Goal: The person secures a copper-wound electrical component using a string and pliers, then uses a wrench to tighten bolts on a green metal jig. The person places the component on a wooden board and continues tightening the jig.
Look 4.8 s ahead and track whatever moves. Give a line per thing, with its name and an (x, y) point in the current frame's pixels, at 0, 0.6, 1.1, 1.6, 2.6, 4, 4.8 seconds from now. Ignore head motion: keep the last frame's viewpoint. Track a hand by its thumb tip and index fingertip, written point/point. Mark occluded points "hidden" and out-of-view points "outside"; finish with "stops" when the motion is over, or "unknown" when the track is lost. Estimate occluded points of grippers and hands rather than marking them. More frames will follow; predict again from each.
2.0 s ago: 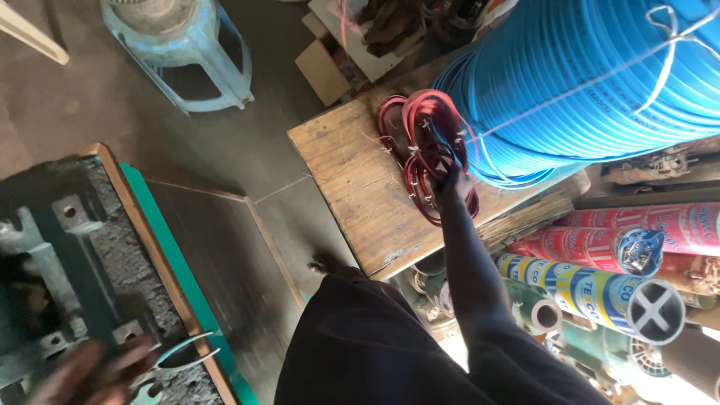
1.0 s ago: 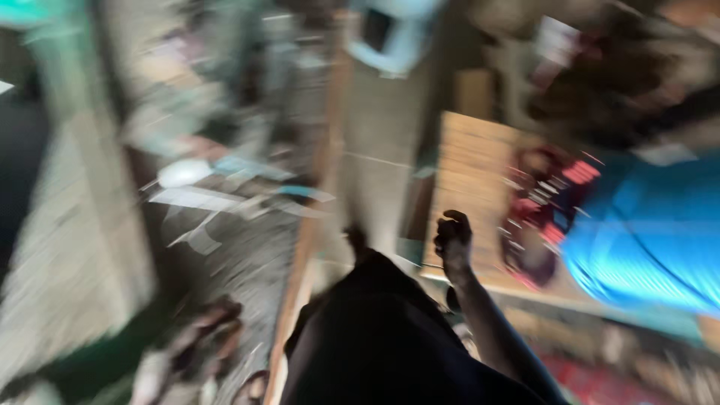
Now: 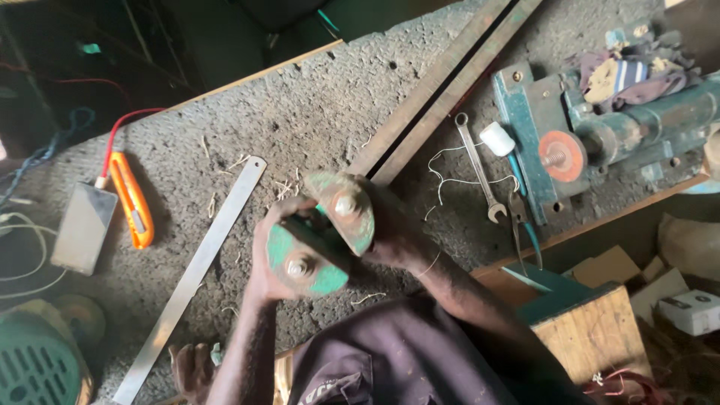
green stepped half-round block: (342, 211) (388, 115) (328, 79) (345, 88) (336, 142) (312, 130) (326, 132)
green slotted metal jig rail with end block: (377, 163) (347, 183) (329, 182) (351, 190) (328, 216) stops
left hand: (312, 261)/(310, 198) (338, 175)/(339, 158) (239, 249)/(229, 246) (383, 195)/(385, 164) (343, 218)/(356, 189) (375, 207)/(380, 189) (381, 210)/(378, 191)
right hand: (336, 234)/(343, 182) (378, 155)/(386, 115) (343, 113)/(366, 58) (354, 127)/(378, 66) (331, 186)/(349, 142) (322, 167)/(332, 116) (328, 174)/(346, 120)

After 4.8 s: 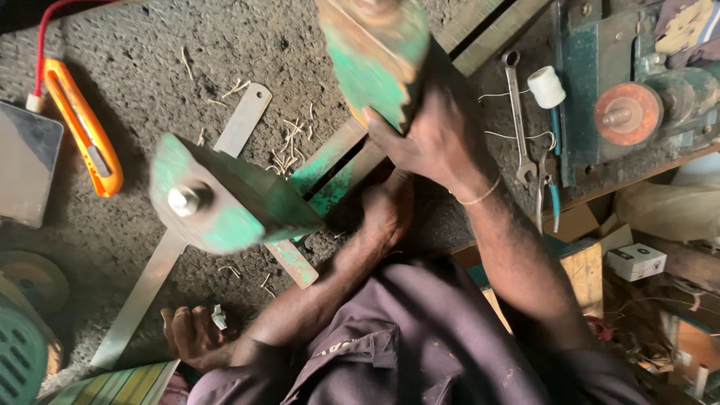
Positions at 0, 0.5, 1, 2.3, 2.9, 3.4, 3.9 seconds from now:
green stepped half-round block: (374, 56) (396, 67) (418, 60) (414, 65) (401, 64) (379, 82) hidden
green slotted metal jig rail with end block: (340, 164) (345, 163) stops
left hand: (407, 164)/(402, 141) (403, 159)/(392, 130) (410, 161)/(393, 126) (406, 158)/(393, 125) (406, 156)/(391, 125) stops
right hand: (366, 113)/(403, 44) (375, 129)/(394, 83) (383, 119)/(408, 74) (384, 132)/(405, 82) (375, 144)/(390, 76) (419, 30)/(399, 10) unknown

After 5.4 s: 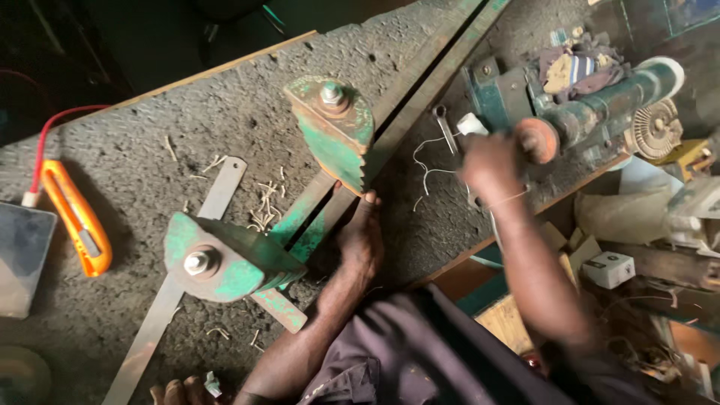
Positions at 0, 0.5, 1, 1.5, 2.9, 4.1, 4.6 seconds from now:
steel combination wrench: (452, 144) (476, 119) (342, 54) (375, 76) (362, 147) (358, 133) (340, 142)
left hand: (369, 200)/(345, 181) (368, 196)/(346, 179) (368, 196)/(346, 177) (373, 195)/(350, 174) (380, 262)/(357, 220) (380, 260)/(364, 211) (381, 251)/(336, 206)
right hand: (457, 159)/(463, 144) (471, 127)/(466, 127) (342, 29)/(364, 30) (370, 61)/(437, 67) (415, 203)/(409, 200) (407, 196)/(403, 189) (397, 199)/(395, 192)

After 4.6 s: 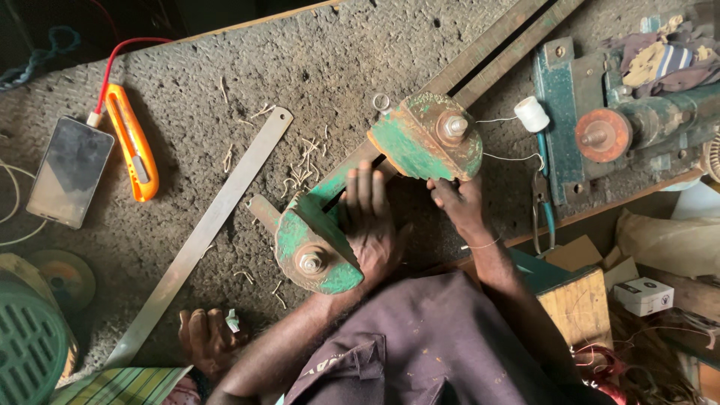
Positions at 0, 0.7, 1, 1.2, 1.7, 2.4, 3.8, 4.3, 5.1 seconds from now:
steel combination wrench: (386, 109) (388, 109) (462, 112) (529, 115) (514, 88) (519, 123) hidden hidden hidden
left hand: (411, 225)/(374, 172) (415, 171)/(364, 134) (414, 174)/(362, 134) (412, 172)/(362, 133) (412, 174)/(361, 132) (409, 172)/(360, 133) (402, 170)/(360, 135) (405, 172)/(354, 135) (403, 181)/(356, 140)
right hand: (435, 177)/(434, 169) (436, 180)/(434, 176) (441, 175)/(438, 177) (498, 153)/(485, 146) (540, 55)/(571, 64) (544, 113)/(574, 112) (448, 173)/(447, 177) (444, 180)/(444, 184) (447, 182)/(444, 177)

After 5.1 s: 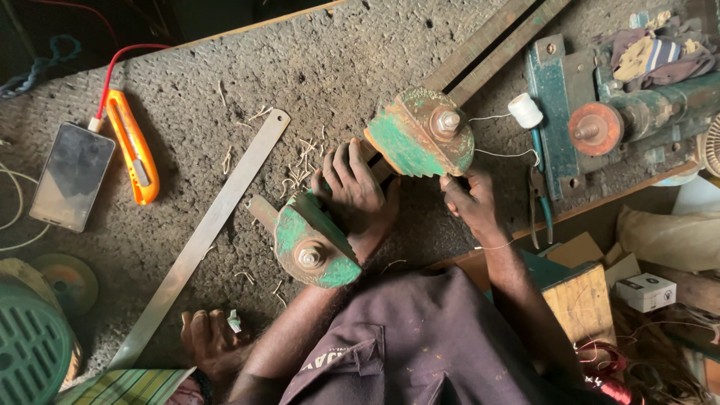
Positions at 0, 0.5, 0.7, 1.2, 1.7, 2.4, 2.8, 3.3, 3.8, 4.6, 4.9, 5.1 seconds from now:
steel combination wrench: hidden hidden (457, 192) (433, 210) (540, 189) (480, 83) (456, 78) (480, 68) (508, 129) (463, 55) (477, 64) (482, 66)
left hand: (399, 179)/(351, 139) (384, 183)/(348, 147) (367, 194)/(337, 168) (369, 195)/(343, 166) (409, 183)/(358, 134) (410, 176)/(357, 131) (413, 173)/(358, 130) stops
right hand: (443, 180)/(440, 175) (467, 177)/(462, 179) (468, 208)/(472, 216) (446, 224)/(449, 226) (517, 209)/(507, 201) (469, 66)/(540, 52) (440, 70)/(485, 39) (484, 75)/(537, 34) (526, 134)/(554, 154) (461, 83)/(496, 22) (495, 67)/(515, 24) (498, 89)/(533, 23)

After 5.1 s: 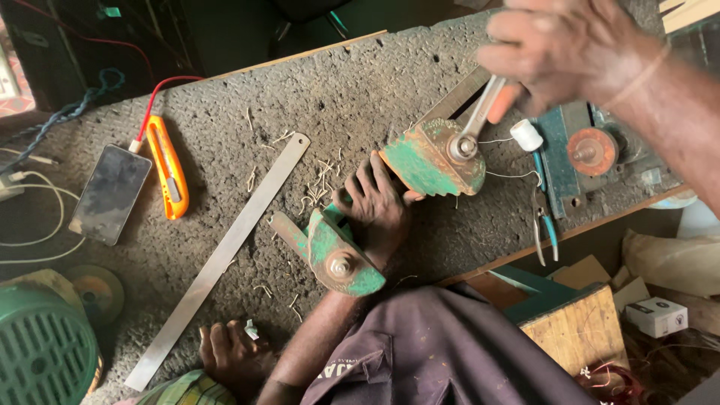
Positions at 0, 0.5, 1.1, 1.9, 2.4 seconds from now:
steel combination wrench: (489, 94) (507, 121) (499, 135) (528, 128) (474, 195)
left hand: (424, 186)/(369, 152) (421, 182)/(370, 152) (413, 180)/(372, 149) (415, 184)/(373, 148) (458, 269)/(455, 246)
right hand: (504, 114)/(533, 59) (509, 134)/(544, 98) (510, 147)/(538, 128) (560, 129)/(565, 148) (474, 199)/(483, 182)

